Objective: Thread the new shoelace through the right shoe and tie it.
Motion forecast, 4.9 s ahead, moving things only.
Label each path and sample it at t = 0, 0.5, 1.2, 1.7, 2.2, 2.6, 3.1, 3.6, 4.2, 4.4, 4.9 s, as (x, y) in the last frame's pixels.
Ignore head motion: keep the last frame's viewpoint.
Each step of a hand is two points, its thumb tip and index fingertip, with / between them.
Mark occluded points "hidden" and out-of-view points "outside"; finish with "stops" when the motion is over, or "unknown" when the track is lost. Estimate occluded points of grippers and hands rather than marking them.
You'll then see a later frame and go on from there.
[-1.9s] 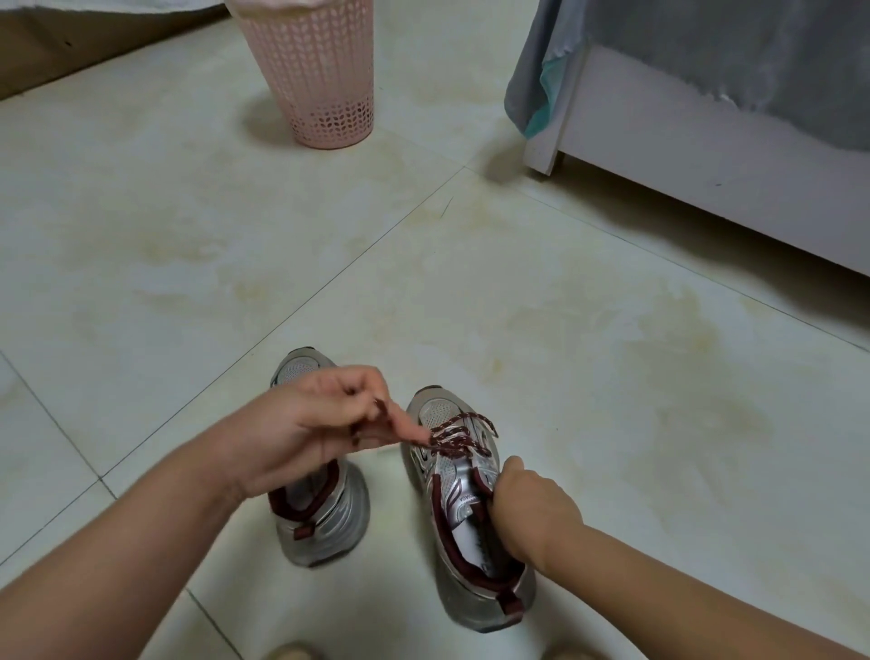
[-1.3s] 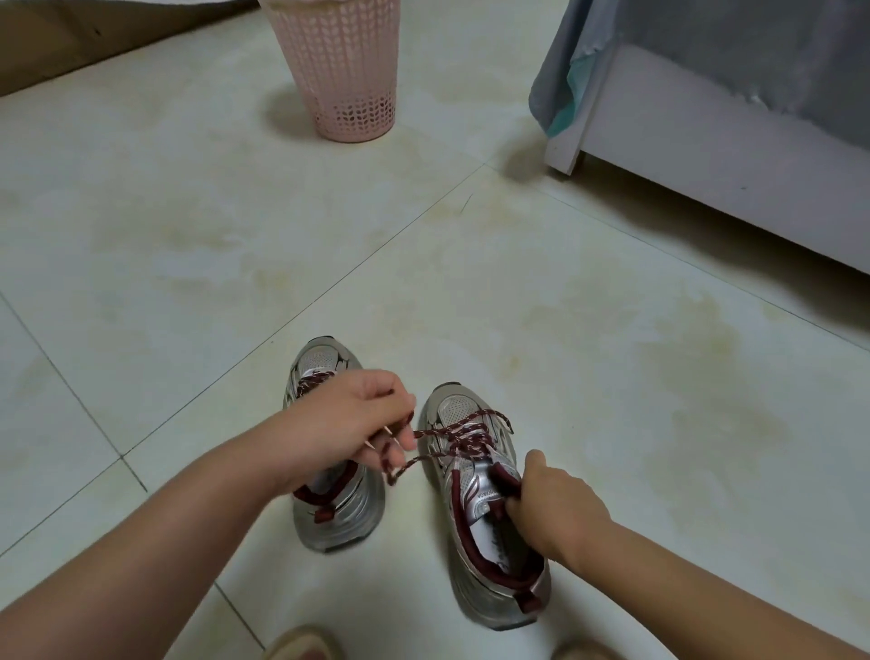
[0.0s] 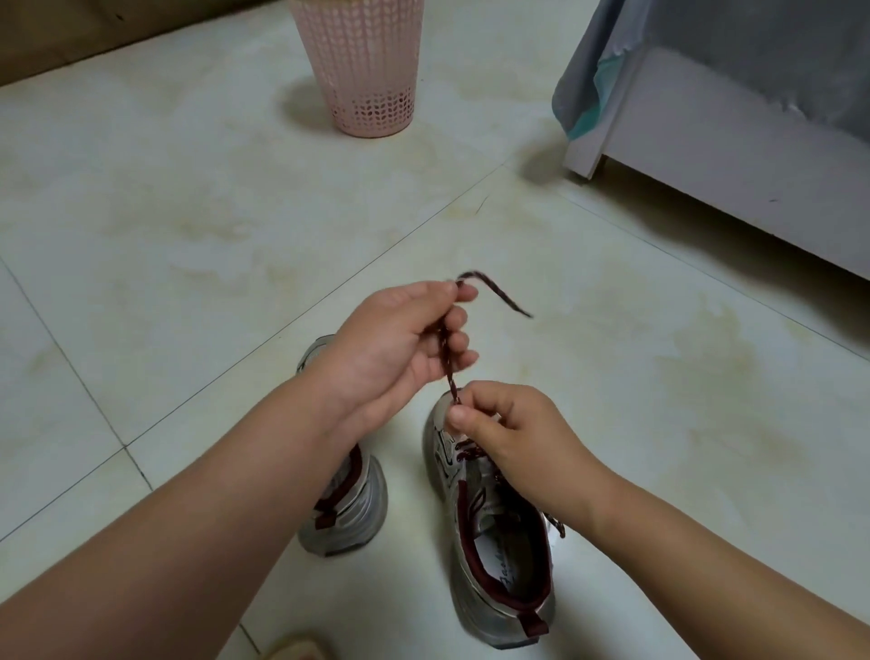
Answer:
silver sneaker with maroon lining: (487, 517) (487, 517) (481, 513) (481, 510) (485, 514) (489, 502) (493, 509) (506, 523) (511, 509) (504, 498) (504, 498)
maroon speckled shoelace: (453, 388) (471, 431) (467, 447) (471, 444) (464, 450) (507, 416) (546, 427) (577, 418) (559, 427) (531, 430) (478, 446)
left hand: (459, 284)/(481, 295) (420, 343)/(430, 338) (449, 458)/(456, 457) (462, 470)/(458, 463) (478, 499)/(444, 490) (449, 480)/(430, 507) (459, 470)/(436, 506) (530, 450)/(545, 437) (507, 450)/(504, 459) (510, 415)/(495, 434) (328, 381)/(318, 375)
right hand: (443, 408)/(447, 429) (488, 425)/(502, 421) (483, 505)/(480, 485) (459, 464)/(453, 464) (469, 452)/(471, 470) (623, 311)/(631, 318) (776, 287)/(805, 287) (700, 275)/(701, 274) (685, 318)/(679, 315) (684, 337)/(674, 319) (545, 434)/(536, 441)

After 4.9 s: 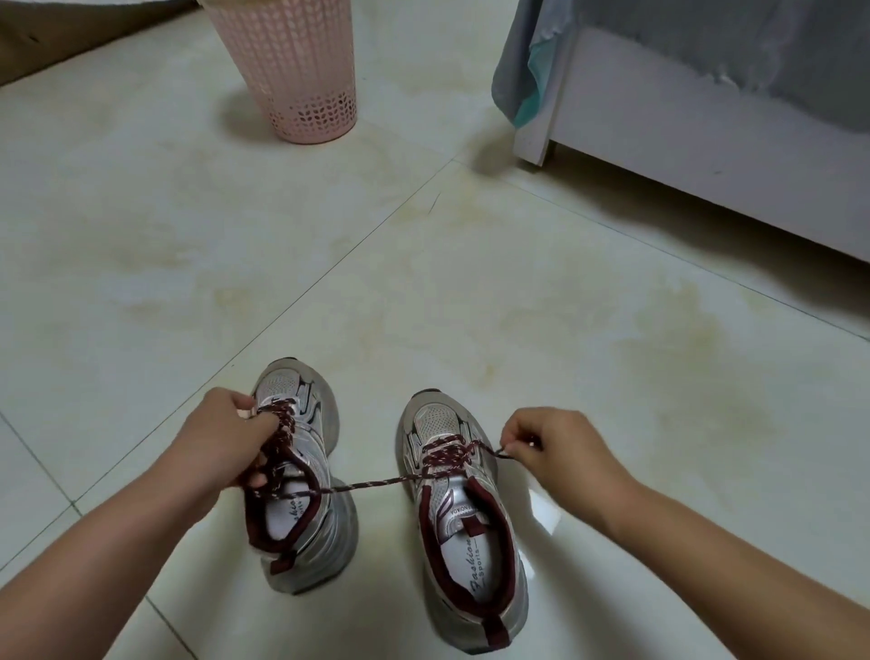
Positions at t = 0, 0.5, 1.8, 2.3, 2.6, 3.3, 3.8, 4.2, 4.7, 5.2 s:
silver sneaker with maroon lining: (459, 517) (480, 528) (463, 520) (456, 528) stops
maroon speckled shoelace: (438, 463) (456, 454) (456, 447) (472, 460) (438, 476) (426, 494) (438, 488) (442, 472) (451, 460) (435, 469)
left hand: (273, 414)/(262, 408) (491, 465)/(459, 486) (471, 471)/(471, 470) (445, 476)/(458, 490) (421, 481)/(416, 492) (360, 334)/(345, 355) (447, 390)/(450, 397) (410, 463)/(402, 478) (389, 413)/(379, 432) (387, 450)/(384, 466)
right hand: (506, 441)/(496, 451) (495, 458)/(479, 459) (479, 466)/(480, 469) (467, 514)/(497, 495) (484, 517)/(491, 520) (503, 528)/(499, 539) (470, 428)/(469, 452) (509, 444)/(531, 396) (515, 418)/(510, 434) (496, 430)/(514, 397)

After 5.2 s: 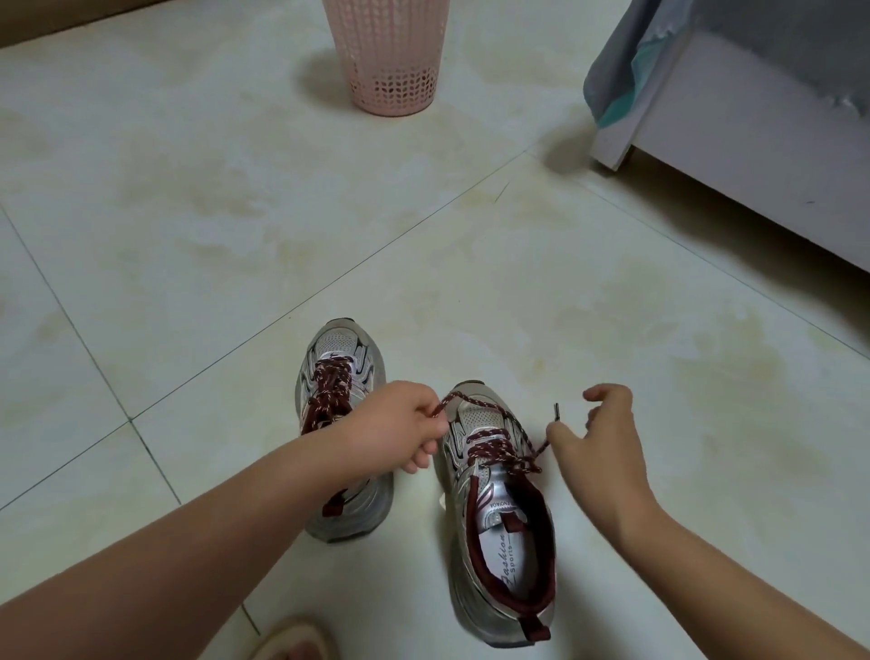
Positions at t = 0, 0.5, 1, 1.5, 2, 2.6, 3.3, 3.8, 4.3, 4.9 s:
silver sneaker with maroon lining: (495, 509) (485, 515) (485, 512) (493, 518) (495, 509) (511, 517) (509, 508) (521, 523) (512, 522) (508, 514)
maroon speckled shoelace: (492, 446) (489, 440) (485, 437) (483, 434) (538, 436) (562, 421) (512, 450) (501, 449) stops
left hand: (446, 421)/(443, 434) (461, 469)/(459, 465) (468, 473)/(459, 466) (477, 497)/(464, 469) (459, 497)/(453, 479) (537, 448)/(528, 445) (430, 334)/(422, 361) (537, 462)/(502, 476) (522, 490)/(521, 482) (519, 477)/(522, 471)
right hand: (555, 421)/(577, 392) (476, 490)/(467, 483) (480, 466)/(472, 478) (490, 457)/(494, 477) (789, 279)/(848, 295) (665, 292)/(680, 322) (601, 416)/(592, 403) (542, 460)/(526, 464) (535, 454)/(522, 458) (523, 469)/(527, 473)

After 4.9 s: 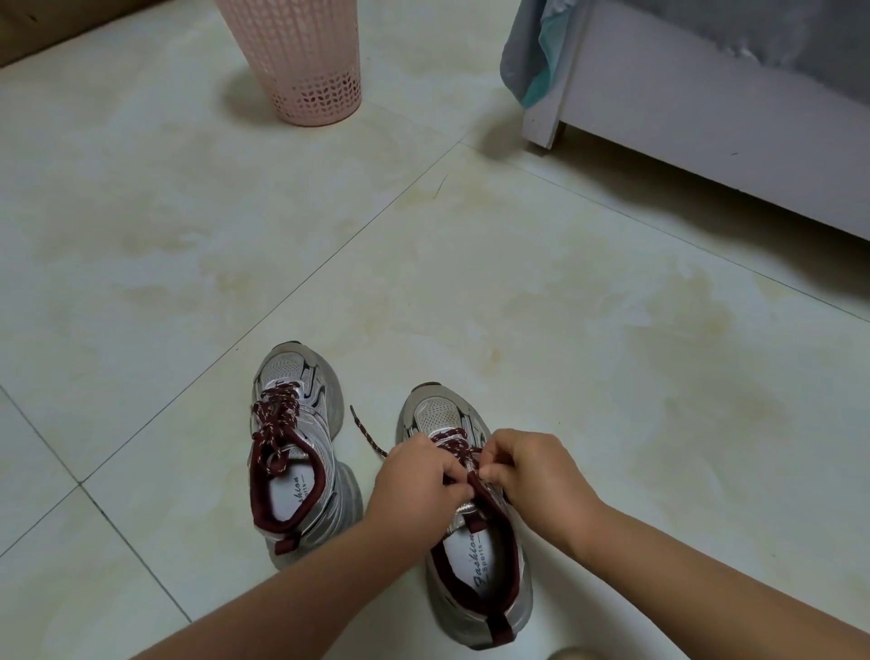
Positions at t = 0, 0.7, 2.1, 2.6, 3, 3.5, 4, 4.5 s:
maroon speckled shoelace: (455, 446) (454, 451) (441, 467) (475, 466) (471, 469) (464, 468) (434, 454) (444, 459)
left hand: (477, 477)/(480, 470) (481, 469)/(477, 474) (429, 406)/(429, 424) (441, 446)/(431, 456) (447, 473)/(442, 490) (441, 470)/(448, 436) (440, 396)/(436, 428) (415, 475)/(411, 485)
right hand: (480, 468)/(482, 473) (482, 470)/(479, 478) (494, 491)/(510, 506) (507, 459)/(508, 488) (504, 462)/(508, 491) (498, 481)/(491, 511) (423, 457)/(427, 452) (472, 431)/(493, 407)

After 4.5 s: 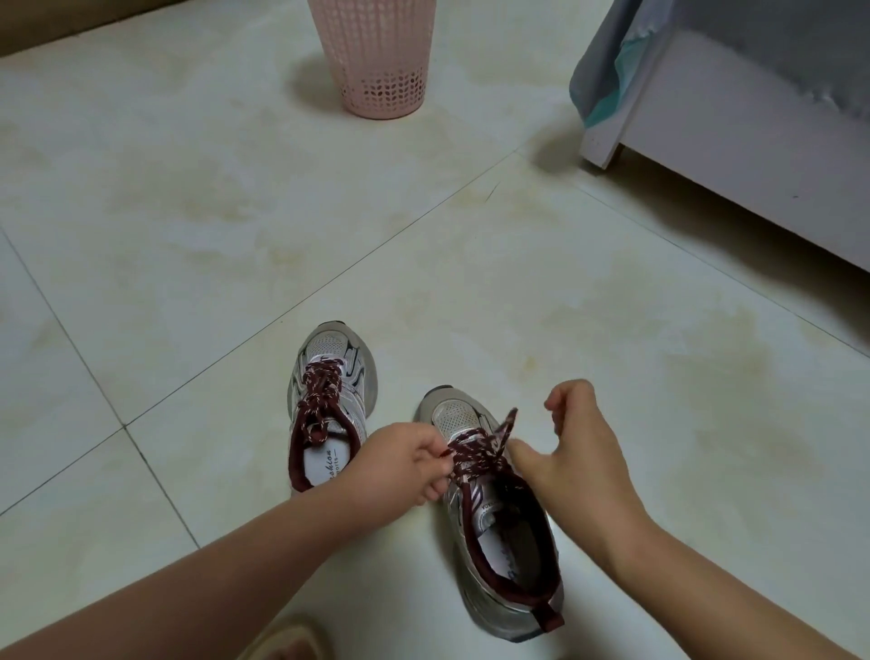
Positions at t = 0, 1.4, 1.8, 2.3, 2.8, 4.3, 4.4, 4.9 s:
silver sneaker with maroon lining: (488, 512) (474, 513) (481, 509) (479, 513) (482, 508) (501, 503) (501, 503) (517, 515)
maroon speckled shoelace: (481, 452) (478, 449) (479, 448) (460, 446) (472, 454) (488, 457) (484, 458) (499, 449)
left hand: (449, 464)/(448, 472) (454, 463)/(438, 478) (458, 465)/(442, 467) (455, 494)/(448, 485) (455, 486)/(453, 481) (396, 406)/(400, 440) (375, 413)/(361, 418) (546, 472)/(510, 488)
right hand: (514, 429)/(539, 408) (458, 499)/(458, 501) (474, 490)/(466, 512) (467, 481)/(468, 488) (498, 461)/(502, 484) (572, 408)/(531, 401) (559, 424)/(526, 415) (541, 460)/(529, 461)

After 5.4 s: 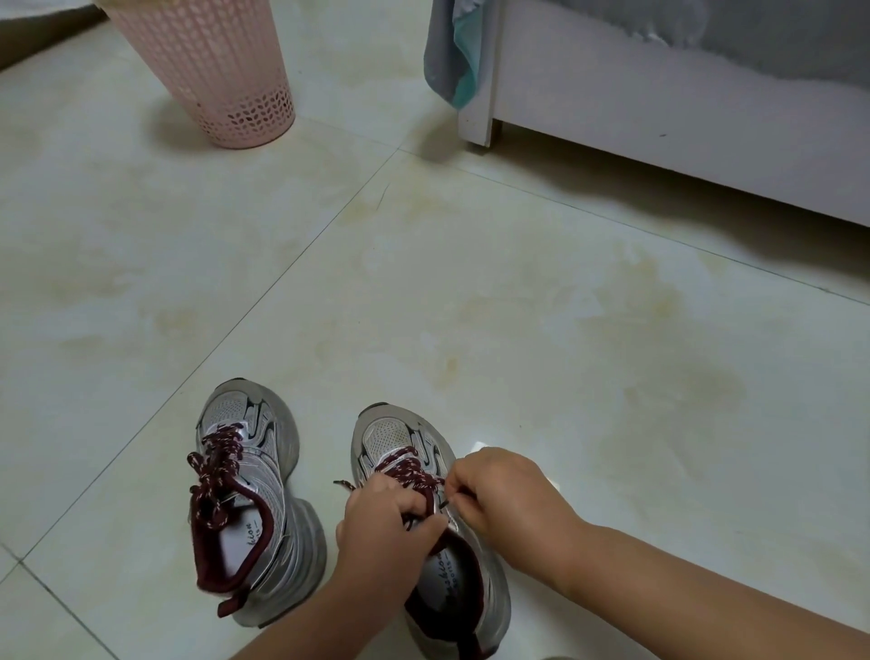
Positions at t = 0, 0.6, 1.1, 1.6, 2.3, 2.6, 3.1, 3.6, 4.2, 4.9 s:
silver sneaker with maroon lining: (440, 538) (434, 537) (428, 531) (422, 540) (422, 540) (422, 540) (422, 540) (406, 548) stops
maroon speckled shoelace: (412, 475) (408, 477) (394, 497) (385, 520) (369, 516) (385, 497) (364, 497) (368, 496) (373, 501) (375, 497)
left hand: (446, 512)/(438, 526) (436, 508)/(435, 525) (383, 491)/(368, 509) (438, 467)/(432, 477) (392, 464)/(363, 485) (358, 480)/(354, 502) (326, 493)/(333, 503) (356, 533)/(367, 530) (361, 526)/(367, 527) (380, 542)/(357, 536)
right hand: (450, 475)/(443, 479) (440, 483)/(431, 484) (481, 531)/(478, 533) (395, 484)/(404, 482) (373, 495)/(355, 481) (411, 452)/(418, 481) (370, 494)/(398, 504) (375, 546)/(393, 568) (379, 552)/(399, 570) (399, 543)/(395, 568)

